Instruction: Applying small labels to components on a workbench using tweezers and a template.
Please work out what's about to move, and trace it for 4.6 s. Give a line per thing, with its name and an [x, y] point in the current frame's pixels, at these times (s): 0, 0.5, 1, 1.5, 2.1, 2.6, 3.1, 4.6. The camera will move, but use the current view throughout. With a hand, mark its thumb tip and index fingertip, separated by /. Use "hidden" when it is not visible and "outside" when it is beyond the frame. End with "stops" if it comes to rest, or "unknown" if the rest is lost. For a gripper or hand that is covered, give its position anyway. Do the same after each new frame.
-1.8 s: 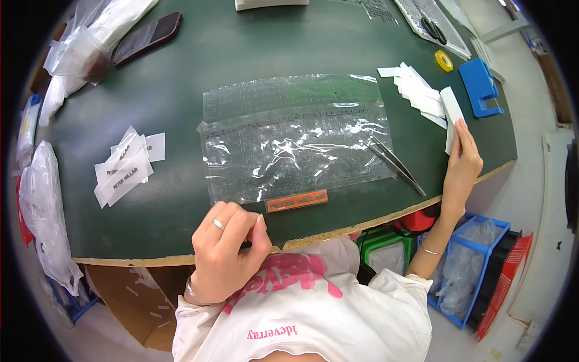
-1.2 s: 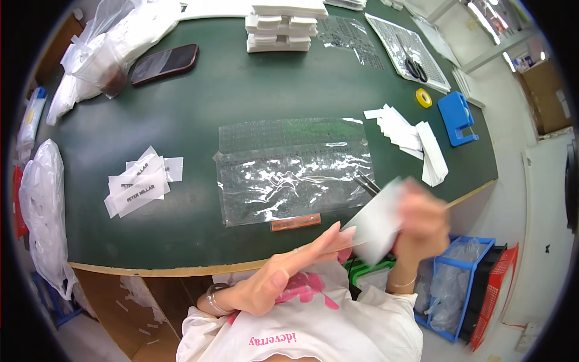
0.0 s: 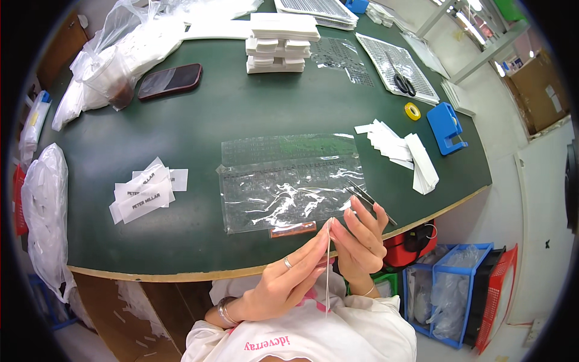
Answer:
metal tweezers: [370, 202] [370, 202] [370, 202] [370, 202] [370, 202] [370, 202] [370, 202] [376, 184]
white label sheet with clear film: [328, 264] [330, 265] [313, 265] [274, 264] [255, 245] [258, 240] [261, 248] [163, 204]
left hand: [317, 267]/[326, 234] [319, 269]/[328, 242] [315, 293]/[298, 264] [265, 271]/[249, 263] [249, 233]/[234, 220] [254, 240]/[245, 233] [258, 248]/[247, 253] [140, 229]/[146, 216]
right hand: [326, 235]/[328, 224] [320, 247]/[327, 244] [341, 304]/[352, 288] [327, 241]/[353, 230] [302, 249]/[305, 220] [313, 232]/[322, 215] [313, 225]/[330, 219] [376, 192]/[380, 181]

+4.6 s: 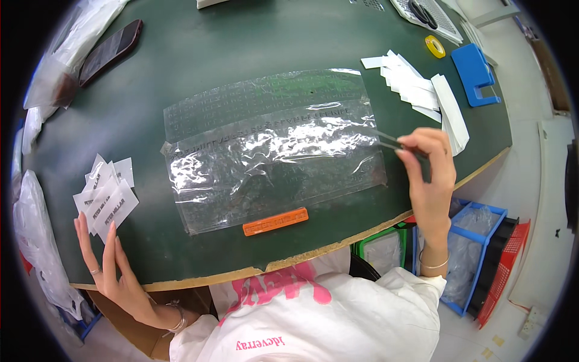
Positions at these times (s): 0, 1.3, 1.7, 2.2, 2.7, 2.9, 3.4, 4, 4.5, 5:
metal tweezers: [396, 144] [362, 109] [317, 213] [310, 213] [316, 210] [366, 173] [372, 114] [321, 205] [368, 124] [351, 107]
left hand: [107, 241]/[108, 224] [253, 261]/[267, 252] [258, 251]/[266, 227] [270, 252]/[277, 231] [268, 253]/[280, 230] [268, 252]/[280, 230] [279, 252]/[284, 222] [285, 255]/[286, 226] [288, 255]/[290, 223] [289, 256]/[291, 223]
right hand: [395, 152]/[400, 139] [380, 109]/[376, 101] [343, 209]/[329, 203] [336, 212]/[329, 200] [338, 213]/[330, 202] [378, 175]/[380, 162] [389, 122]/[390, 114] [345, 203]/[336, 192] [380, 127]/[378, 111] [370, 111]/[366, 99]

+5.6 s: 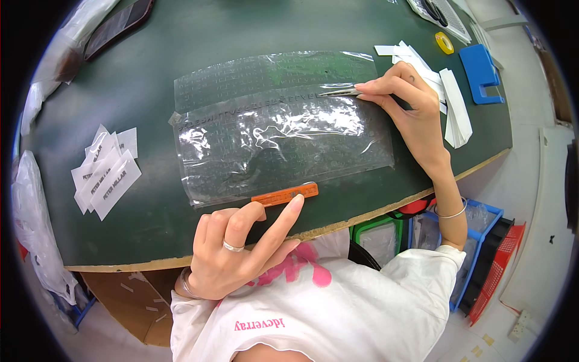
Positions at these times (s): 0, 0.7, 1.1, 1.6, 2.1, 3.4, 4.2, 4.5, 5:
metal tweezers: [347, 92] [290, 195] [292, 192] [329, 187] [315, 191] [407, 12] [406, 12] [413, 13] [335, 183]
left hand: [280, 235]/[288, 202] [249, 236]/[254, 203] [256, 234]/[256, 201] [284, 245]/[274, 204] [291, 244]/[275, 200] [281, 256]/[262, 214] [281, 254]/[262, 213] [283, 251]/[264, 207] [296, 243]/[294, 211]
right hand: [369, 97]/[366, 88] [319, 196]/[305, 184] [323, 194]/[312, 181] [355, 190]/[349, 177] [341, 196]/[337, 183] [417, 17]/[414, 14] [418, 17]/[416, 14] [428, 19]/[422, 17] [359, 176]/[351, 170]

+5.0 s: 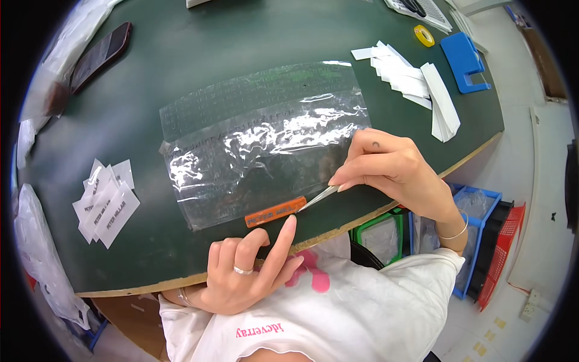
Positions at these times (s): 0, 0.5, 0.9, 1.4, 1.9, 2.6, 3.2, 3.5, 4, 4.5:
metal tweezers: [324, 194] [319, 188] [390, 140] [400, 135] stops
white label sheet with clear film: hidden hidden hidden hidden hidden hidden hidden hidden [438, 110] [436, 90]
narrow adhesive strip: hidden hidden hidden [405, 74] [324, 283] [275, 279] [251, 297] [298, 250] [274, 213] [276, 212]
left hand: [293, 253]/[288, 223] [297, 243]/[294, 215] [297, 242]/[297, 213] [295, 242]/[291, 211] [296, 281]/[305, 257] [264, 284]/[278, 271] [193, 299]/[193, 289] [151, 300]/[155, 295] [244, 219]/[241, 237] [233, 238]/[233, 253]
right hand: [347, 183]/[338, 179] [343, 179]/[334, 171] [387, 142]/[385, 125] [404, 93]/[403, 83] [346, 290]/[342, 297] [283, 281]/[277, 287] [271, 312]/[261, 316] [319, 247]/[325, 235] [301, 204]/[311, 196] [439, 114]/[445, 100]

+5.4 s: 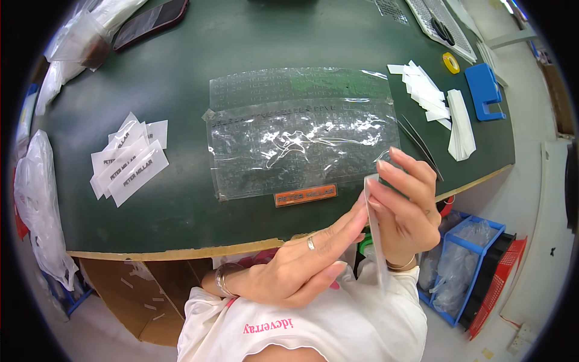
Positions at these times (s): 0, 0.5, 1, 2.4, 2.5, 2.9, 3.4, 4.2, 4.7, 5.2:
metal tweezers: [420, 145] [420, 145] [420, 145] [420, 145] [420, 145] [420, 145] [420, 145] [422, 140] [357, 109] [343, 108]
white label sheet with clear film: [375, 231] [341, 262] [276, 238] [262, 202] [262, 200] [270, 210] [324, 224] [136, 173] [129, 172] [129, 172]
narrow adhesive strip: [306, 195] [306, 195] [306, 195] [306, 195] [306, 195] [309, 208] [327, 224] hidden hidden hidden
left hand: [339, 270]/[362, 216] [314, 314]/[294, 283] [268, 248]/[242, 244] [248, 200]/[241, 199] [253, 203]/[243, 207] [260, 216]/[251, 220] [294, 262]/[299, 239] [109, 202]/[112, 187] [269, 241]/[285, 224] [293, 237]/[318, 211]
right hand: [351, 204]/[365, 188] [397, 308]/[404, 281] [344, 216]/[370, 206] [329, 186]/[344, 171] [331, 178]/[349, 169] [338, 184]/[357, 181] [342, 212]/[361, 177] [422, 147]/[428, 135] [375, 115]/[369, 103] [366, 114]/[360, 103]

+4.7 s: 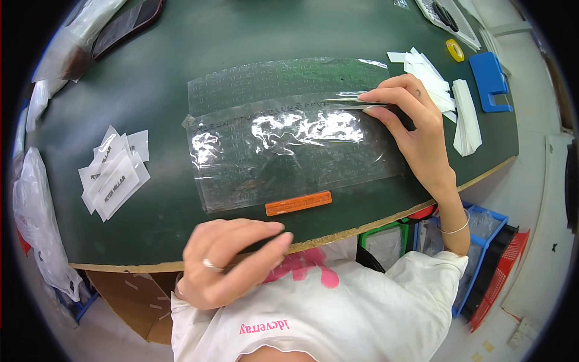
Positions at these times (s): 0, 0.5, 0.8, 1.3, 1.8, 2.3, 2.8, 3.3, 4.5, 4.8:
metal tweezers: [355, 103] [338, 102] [340, 137] [337, 193] [345, 194] [332, 104] [310, 105] [298, 109] [301, 202] [316, 199]
left hand: [263, 250]/[278, 234] [288, 243]/[313, 218] [283, 232]/[299, 210] [296, 236]/[303, 202] [306, 237]/[306, 200] [310, 247]/[307, 205] [301, 236]/[308, 206] [298, 235]/[307, 207] [264, 239]/[269, 209] [268, 239]/[268, 208]
right hand: [375, 109]/[368, 96] [364, 107]/[358, 96] [367, 136]/[355, 124] [363, 193]/[350, 185] [372, 195]/[363, 183] [356, 112]/[348, 97] [340, 107]/[330, 94] [331, 109]/[316, 98] [334, 202]/[318, 191] [351, 198]/[340, 183]

